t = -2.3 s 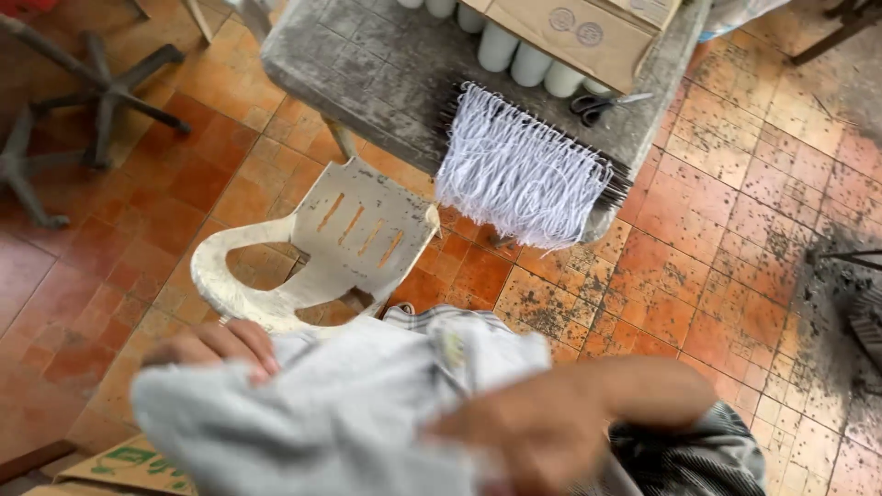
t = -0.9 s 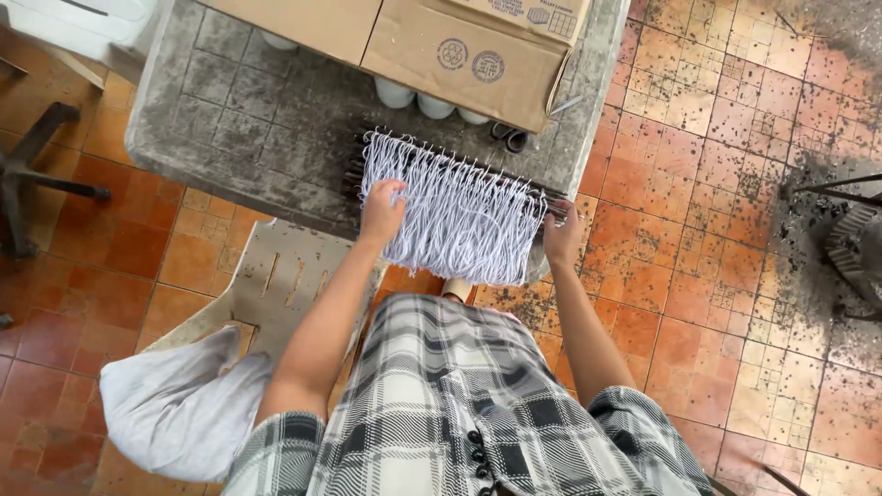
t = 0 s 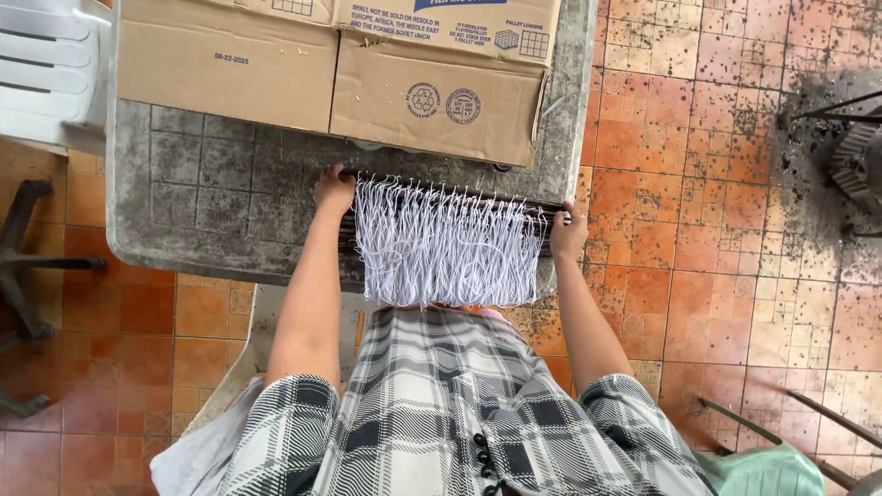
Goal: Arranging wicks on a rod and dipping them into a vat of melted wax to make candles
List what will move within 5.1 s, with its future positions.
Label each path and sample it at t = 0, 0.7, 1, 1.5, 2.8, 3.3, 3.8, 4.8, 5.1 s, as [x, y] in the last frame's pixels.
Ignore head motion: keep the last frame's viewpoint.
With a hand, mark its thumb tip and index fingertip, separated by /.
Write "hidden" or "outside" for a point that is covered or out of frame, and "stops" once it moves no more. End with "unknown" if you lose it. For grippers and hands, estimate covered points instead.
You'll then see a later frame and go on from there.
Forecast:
dark rod with white wicks: [455, 193] [450, 225] [485, 268] [740, 404] outside outside outside outside outside
left hand: [352, 177]/[341, 167] [333, 213]/[326, 194] [356, 227]/[355, 214] [595, 313]/[606, 301] outside outside outside outside outside
right hand: [557, 214]/[562, 204] [565, 256]/[577, 246] [606, 311]/[612, 308] outside outside outside [773, 313]/[787, 298] [681, 312]/[687, 308] outside

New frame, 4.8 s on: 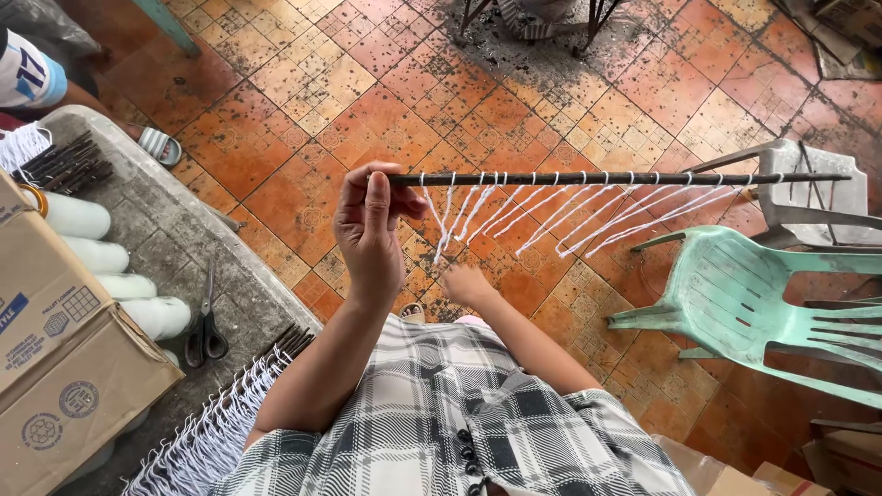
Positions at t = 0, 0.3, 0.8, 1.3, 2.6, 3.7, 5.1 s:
dark rod with white wicks: [593, 178] [577, 189] [557, 210] [553, 216] [541, 197] [546, 193] [554, 205]
left hand: [376, 182]/[395, 170] [369, 190]/[389, 181] [367, 203]/[386, 193] [369, 205]/[385, 195] [352, 184]/[369, 177] [423, 286]/[419, 285] [348, 178]/[371, 179]
right hand: [441, 293]/[446, 282] [475, 259]/[477, 258] [479, 217]/[481, 196] [463, 219]/[462, 197] [515, 208]/[513, 185] [525, 197]/[517, 176] [506, 222]/[503, 167]

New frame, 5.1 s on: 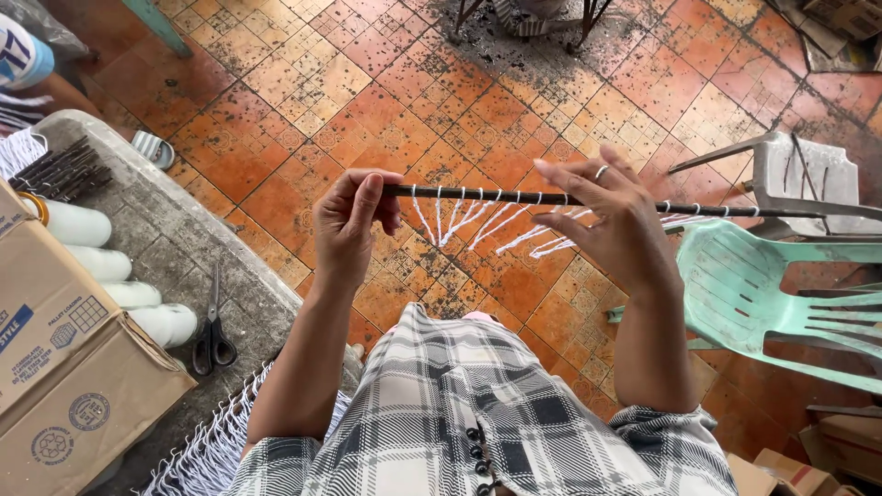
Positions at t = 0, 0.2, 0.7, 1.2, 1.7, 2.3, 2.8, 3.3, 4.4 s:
dark rod with white wicks: [586, 201] [584, 196] [583, 200] [588, 191] [597, 176] [598, 175] [601, 167] [591, 170] [586, 157]
left hand: [375, 179]/[396, 179] [368, 176]/[390, 177] [372, 178]/[394, 179] [373, 178]/[395, 178] [369, 170]/[396, 170] [373, 171]/[396, 172] [364, 167]/[389, 168] [356, 171]/[381, 173] [336, 168]/[362, 169]
right hand: [535, 219]/[534, 164] [532, 205]/[529, 181] [494, 214]/[498, 176] [457, 274]/[473, 262] [440, 251]/[435, 227] [437, 232]/[441, 202] [436, 299]/[435, 280] [502, 209]/[512, 196] [483, 226]/[479, 203]

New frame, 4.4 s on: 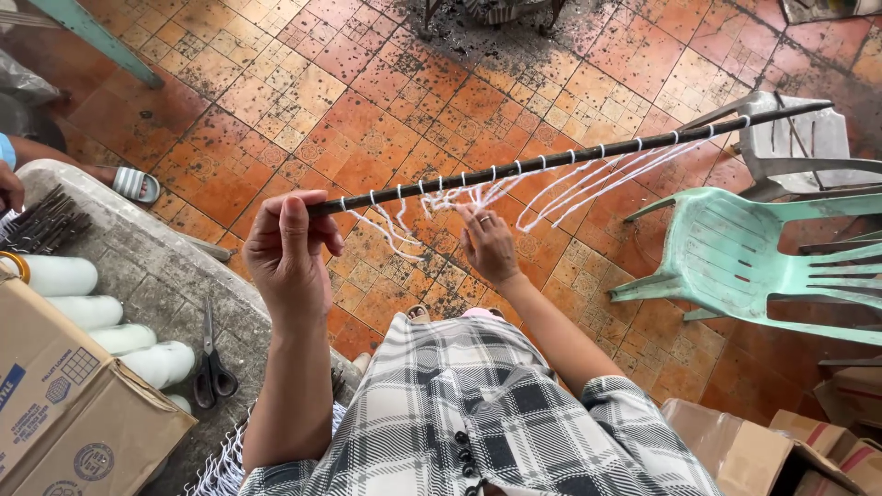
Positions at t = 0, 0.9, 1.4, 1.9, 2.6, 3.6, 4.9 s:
dark rod with white wicks: [544, 161] [546, 163] [531, 130] outside outside outside outside
left hand: [290, 205]/[319, 201] [287, 203]/[314, 201] [292, 171]/[319, 173] [378, 23]/[394, 33] outside outside unknown
right hand: [465, 230]/[458, 208] [595, 183]/[605, 181] [541, 246]/[535, 253] [551, 132]/[553, 129] outside outside outside

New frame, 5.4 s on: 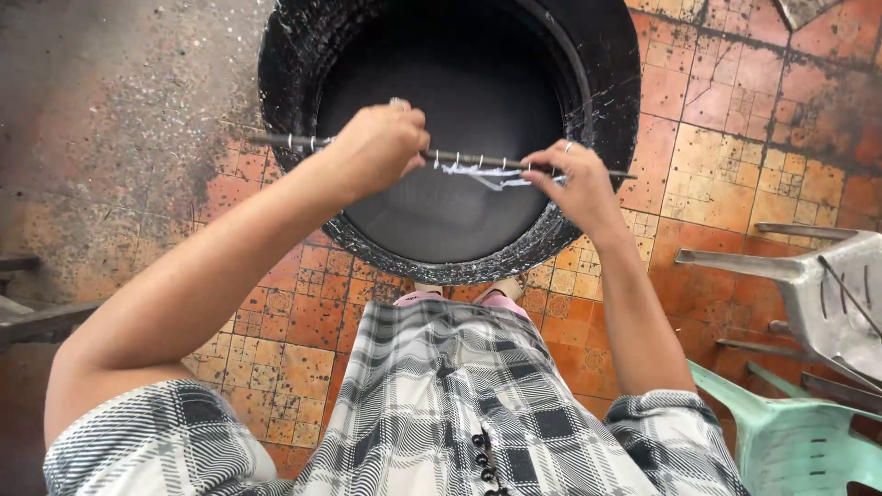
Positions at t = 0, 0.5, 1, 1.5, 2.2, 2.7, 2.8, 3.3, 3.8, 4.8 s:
dark rod with white wicks: [441, 157] [427, 165] [438, 188] [438, 182] [451, 106] [477, 40] [468, 57] [471, 83] [464, 89] [460, 85]
left hand: [419, 163]/[412, 152] [411, 171]/[410, 165] [423, 193]/[421, 185] [420, 188]/[417, 182] [425, 113]/[420, 101] [454, 46]/[449, 33] [453, 61]/[449, 49] [450, 87]/[451, 76] [447, 97]/[449, 84] [445, 74]/[446, 76]
right hand: [523, 175]/[524, 163] [499, 202]/[503, 165] [495, 221]/[502, 197] [514, 221]/[510, 193] [529, 213]/[523, 208] [525, 204]/[521, 198] [525, 202]/[521, 196] [520, 191]/[516, 187] [512, 139]/[515, 120] [515, 109]/[517, 102]

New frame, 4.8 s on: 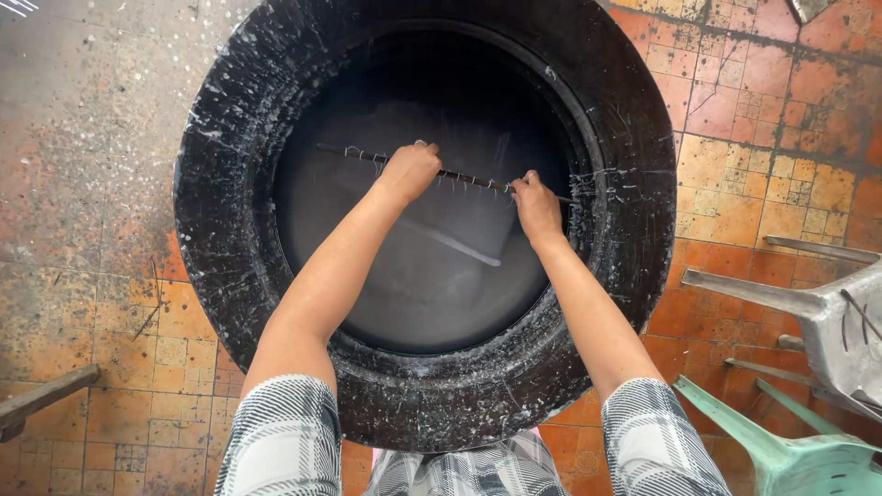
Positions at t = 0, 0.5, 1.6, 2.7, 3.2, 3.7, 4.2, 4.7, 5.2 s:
dark rod with white wicks: [445, 174] [428, 153] [423, 148] [429, 153] [430, 153] [422, 153] [392, 154] [434, 395] [487, 488]
left hand: [425, 166]/[427, 168] [404, 141]/[407, 137] [340, 118]/[339, 116] [349, 126]/[346, 119] [348, 127]/[345, 118] [329, 128]/[325, 120] [145, 169]/[135, 151] outside outside
right hand: [513, 195]/[514, 187] [511, 183]/[514, 175] [517, 177]/[519, 171] [518, 183]/[521, 178] [517, 183]/[520, 179] [519, 184]/[523, 181] [607, 171]/[611, 161] [697, 307]/[696, 291] [680, 392]/[678, 380]

